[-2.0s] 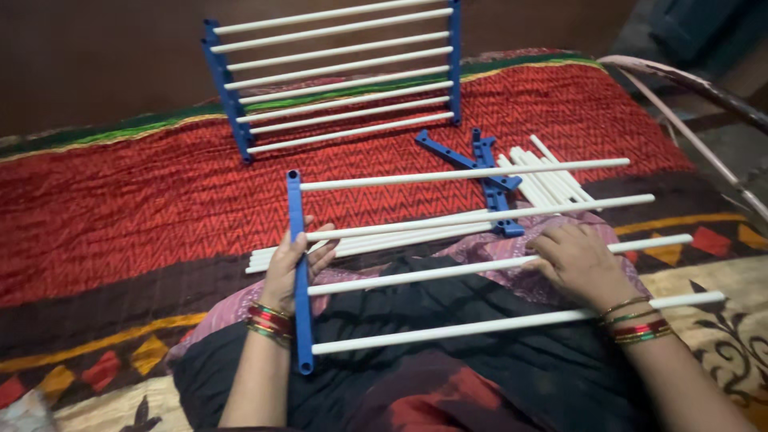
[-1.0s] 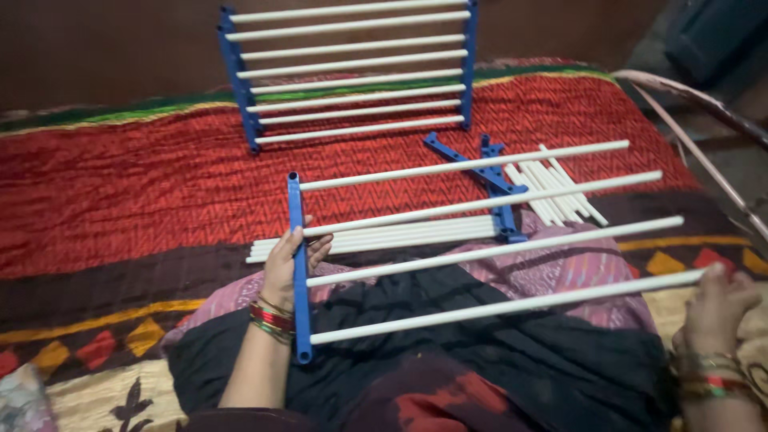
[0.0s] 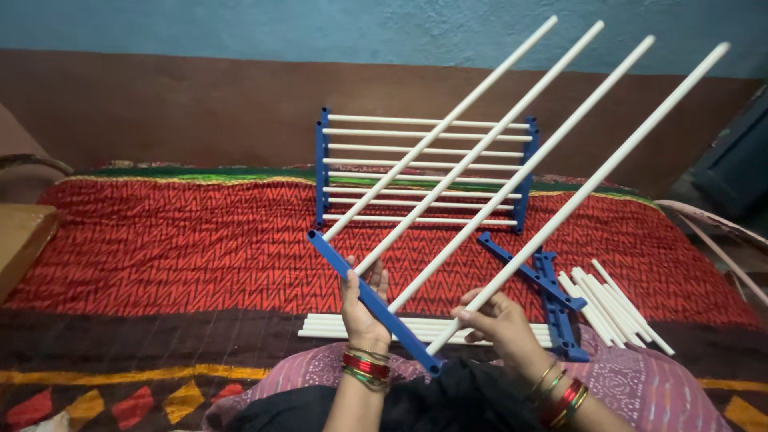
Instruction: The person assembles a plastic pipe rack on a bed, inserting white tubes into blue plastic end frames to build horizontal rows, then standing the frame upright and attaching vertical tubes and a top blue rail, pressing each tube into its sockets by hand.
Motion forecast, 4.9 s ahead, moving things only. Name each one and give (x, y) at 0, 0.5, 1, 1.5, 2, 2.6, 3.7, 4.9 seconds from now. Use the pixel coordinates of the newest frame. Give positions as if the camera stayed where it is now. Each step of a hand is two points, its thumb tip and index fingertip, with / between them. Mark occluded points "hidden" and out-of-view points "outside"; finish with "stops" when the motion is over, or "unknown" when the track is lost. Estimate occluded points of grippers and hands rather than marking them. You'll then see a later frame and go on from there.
blue rail with four white tubes: (494, 186) (435, 152) (417, 163) (415, 159) (412, 205) stops
left hand: (349, 274)/(352, 260) (378, 246)/(375, 236) (395, 257)/(392, 259) (389, 257)/(391, 262) (391, 262)/(390, 263) (347, 246)/(344, 230) (353, 260)/(353, 257) (374, 280)/(381, 274)
right hand: (462, 313)/(464, 302) (468, 238)/(473, 232) (452, 231)/(454, 226) (445, 229)/(447, 220) (396, 302)/(397, 255) outside outside (535, 304)/(540, 292)

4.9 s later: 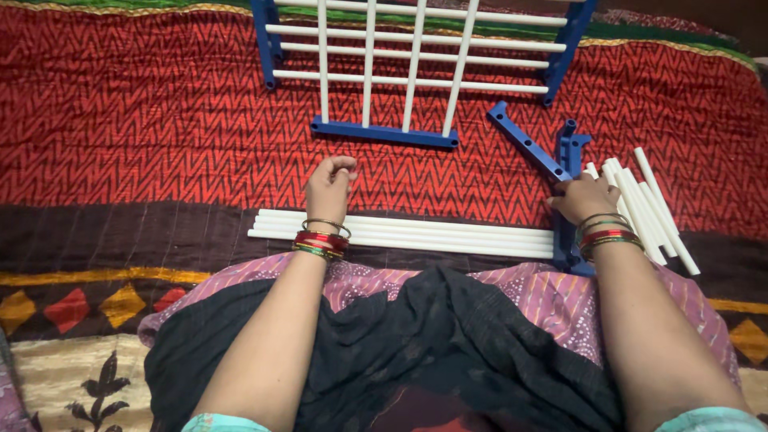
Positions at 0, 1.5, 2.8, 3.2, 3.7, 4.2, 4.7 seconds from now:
blue plastic end rail: (540, 156) (358, 238) (237, 188) (302, 230) (316, 226) (319, 231) (321, 233)
long white tube: (406, 222) (408, 223) (408, 135) (423, 129) (537, 131) (533, 136) (533, 137)
left hand: (342, 169)/(352, 162) (344, 160)/(369, 162) (174, 124)/(204, 109) (304, 148)/(333, 150) (312, 151)/(334, 154) (319, 151)/(338, 171) (327, 156)/(337, 170)
right hand: (544, 201)/(554, 186) (458, 233)/(450, 216) (466, 184)/(457, 161) (498, 157)/(505, 143) (565, 128)/(556, 128) (560, 135)/(549, 136) (559, 133)/(546, 137)

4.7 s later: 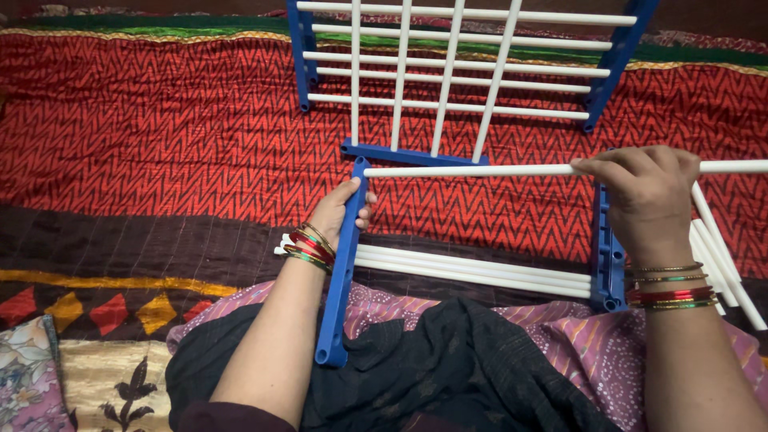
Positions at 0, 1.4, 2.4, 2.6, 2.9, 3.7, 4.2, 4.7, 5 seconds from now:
blue plastic end rail: (344, 254) (338, 260) (333, 282) (334, 287) (345, 261) (338, 229) (339, 235) (291, 214) (271, 207)
long white tube: (569, 169) (559, 194) (574, 228) (573, 231) (572, 197) (534, 105) (547, 108) (331, 54) (274, 54)
long white tube: (442, 257) (442, 257) (442, 257) (442, 257) (442, 257) (442, 257) (436, 257) (471, 210) (497, 189)
blue plastic end rail: (607, 238) (607, 238) (607, 238) (607, 238) (607, 238) (607, 238) (607, 238) (636, 221) (672, 216)
left hand: (354, 179)/(363, 192) (338, 165)/(359, 185) (362, 191)/(370, 217) (363, 193)/(371, 220) (356, 179)/(373, 201) (338, 167)/(355, 180) (341, 170)/(361, 183) (266, 146)/(296, 150) (238, 148)/(268, 148)
right hand: (597, 168)/(582, 171) (530, 199)/(534, 189) (529, 224)/(524, 213) (530, 229)/(526, 223) (540, 198)/(540, 195) (469, 270)/(462, 262) (466, 269)/(465, 255) (481, 225)/(477, 208) (516, 205)/(520, 198)

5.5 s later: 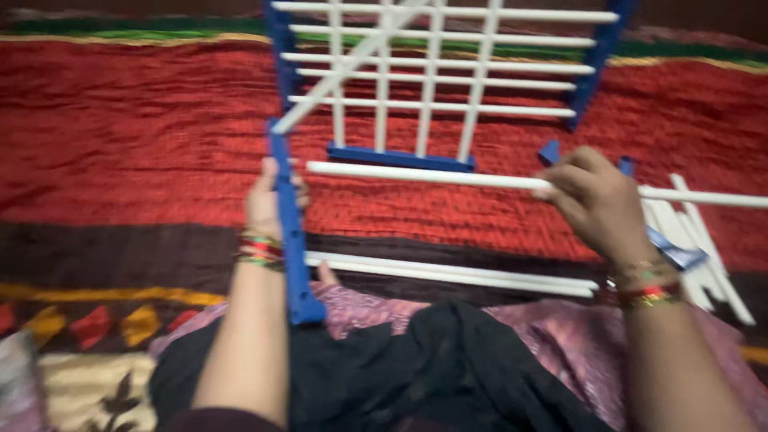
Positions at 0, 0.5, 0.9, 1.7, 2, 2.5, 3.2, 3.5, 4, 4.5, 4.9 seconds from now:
blue plastic end rail: (290, 222) (306, 226) (309, 227) (310, 228) (310, 232) (311, 236) (315, 241) (321, 243) (321, 242) (327, 243) (320, 233)
long white tube: (360, 58) (510, 82) (513, 103) (520, 123) (525, 130) (537, 149) (541, 156) (547, 182) (540, 166) (542, 183) (524, 143)
long white tube: (540, 185) (524, 187) (522, 187) (525, 191) (528, 199) (538, 213) (541, 218) (544, 235) (537, 221) (540, 230) (526, 192)
left hand: (264, 158)/(291, 163) (298, 162)/(318, 173) (303, 164)/(320, 174) (305, 166)/(323, 176) (309, 170)/(326, 181) (316, 175)/(331, 188) (325, 180)/(334, 191) (334, 182)/(345, 194) (332, 181)/(343, 192) (342, 182)/(350, 195) (322, 169)/(333, 185)
right hand: (539, 191)/(542, 179) (522, 195)/(512, 185) (522, 195)/(510, 187) (524, 193)/(505, 190) (510, 206)/(501, 196) (518, 219)/(503, 204) (496, 219)/(508, 215) (498, 232)/(498, 228) (479, 224)/(489, 215) (484, 231)/(488, 224) (463, 236)/(461, 219)

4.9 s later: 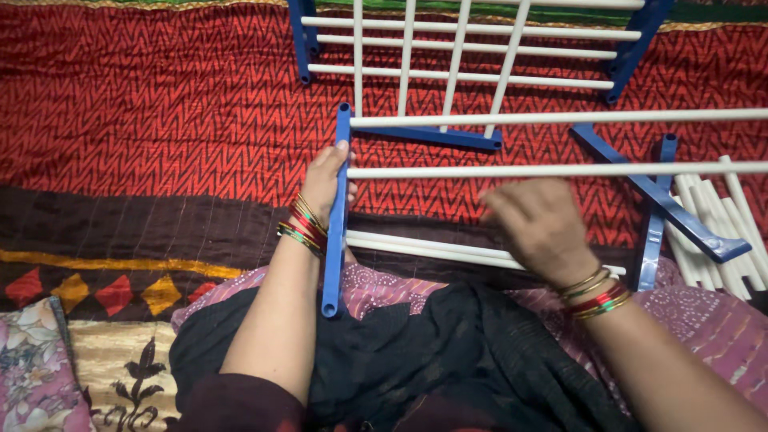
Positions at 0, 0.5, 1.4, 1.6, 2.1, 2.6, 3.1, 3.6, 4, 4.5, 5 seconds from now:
blue plastic end rail: (337, 209) (336, 203) (318, 194) (318, 194) (317, 195) (319, 195) (317, 196) (328, 200) stops
long white tube: (559, 118) (552, 88) (491, 35) (500, 41) (508, 49) (514, 56) (521, 66) (538, 101) (534, 96) (531, 91) (536, 102)
long white tube: (557, 170) (554, 151) (524, 92) (528, 103) (528, 112) (531, 114) (532, 125) (541, 160) (537, 156) (535, 148) (538, 157)
long white tube: (456, 248) (456, 248) (532, 198) (531, 195) (530, 194) (531, 194) (532, 205) (536, 241) (529, 238) (523, 238) (528, 244)
left hand: (341, 142)/(351, 159) (335, 138)/(350, 153) (303, 127)/(324, 141) (306, 129)/(326, 143) (307, 128)/(326, 142) (308, 131)/(325, 145) (309, 133)/(326, 146) (327, 137)/(340, 151) (325, 136)/(340, 149) (321, 136)/(335, 149) (327, 139)/(339, 154)
right hand: (490, 216)/(488, 198) (475, 252)/(467, 243) (586, 200)/(582, 181) (585, 198)/(581, 182) (583, 197)/(581, 180) (586, 196)/(583, 176) (575, 208)/(576, 193) (491, 250)/(497, 233) (483, 246)/(487, 230) (477, 242)/(479, 225) (468, 246)/(487, 240)

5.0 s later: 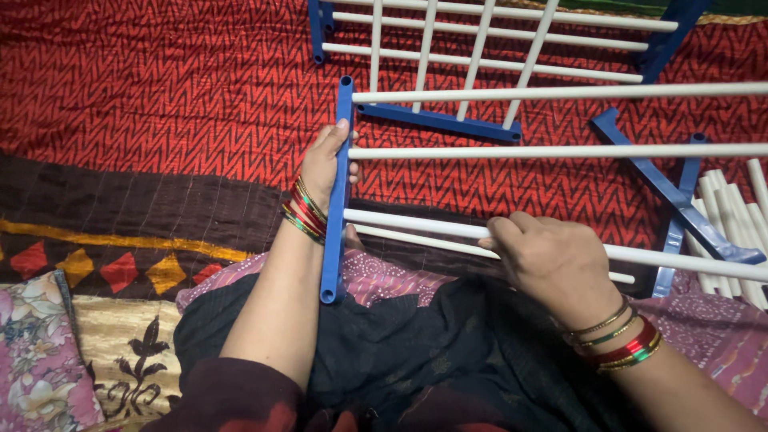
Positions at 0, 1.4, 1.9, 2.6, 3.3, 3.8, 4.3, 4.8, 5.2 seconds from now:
blue plastic end rail: (338, 187) (352, 191) (320, 173) (320, 174) (298, 159) (305, 162) (304, 162) (300, 166) (292, 163)
long white tube: (562, 92) (569, 128) (537, 51) (536, 35) outside (396, 17) (460, 14) (486, 34) (489, 40)
long white tube: (559, 151) (563, 187) (547, 116) (554, 96) (486, 39) (486, 48) (493, 78) (502, 102) (502, 105)
long white tube: (557, 244) (556, 252) (558, 185) (562, 163) (511, 112) (508, 123) (513, 152) (516, 175) (515, 174)
long white tube: (463, 248) (463, 248) (463, 248) (497, 248) (556, 197) (537, 219) (527, 225) (523, 240) (520, 253)
left hand: (339, 122)/(351, 138) (362, 126)/(368, 141) (310, 106)/(323, 117) (304, 106)/(316, 116) (265, 93)/(289, 106) (277, 95)/(301, 107) (285, 97)/(306, 109) (283, 100)/(306, 112) (276, 94)/(297, 109)
right hand: (483, 240)/(503, 235) (483, 244)/(492, 245) (467, 255)/(466, 232) (491, 255)/(479, 238) (677, 208)/(661, 196) (635, 219)/(620, 204) (621, 220)/(607, 204) (585, 246)/(574, 230) (528, 269)/(528, 249)

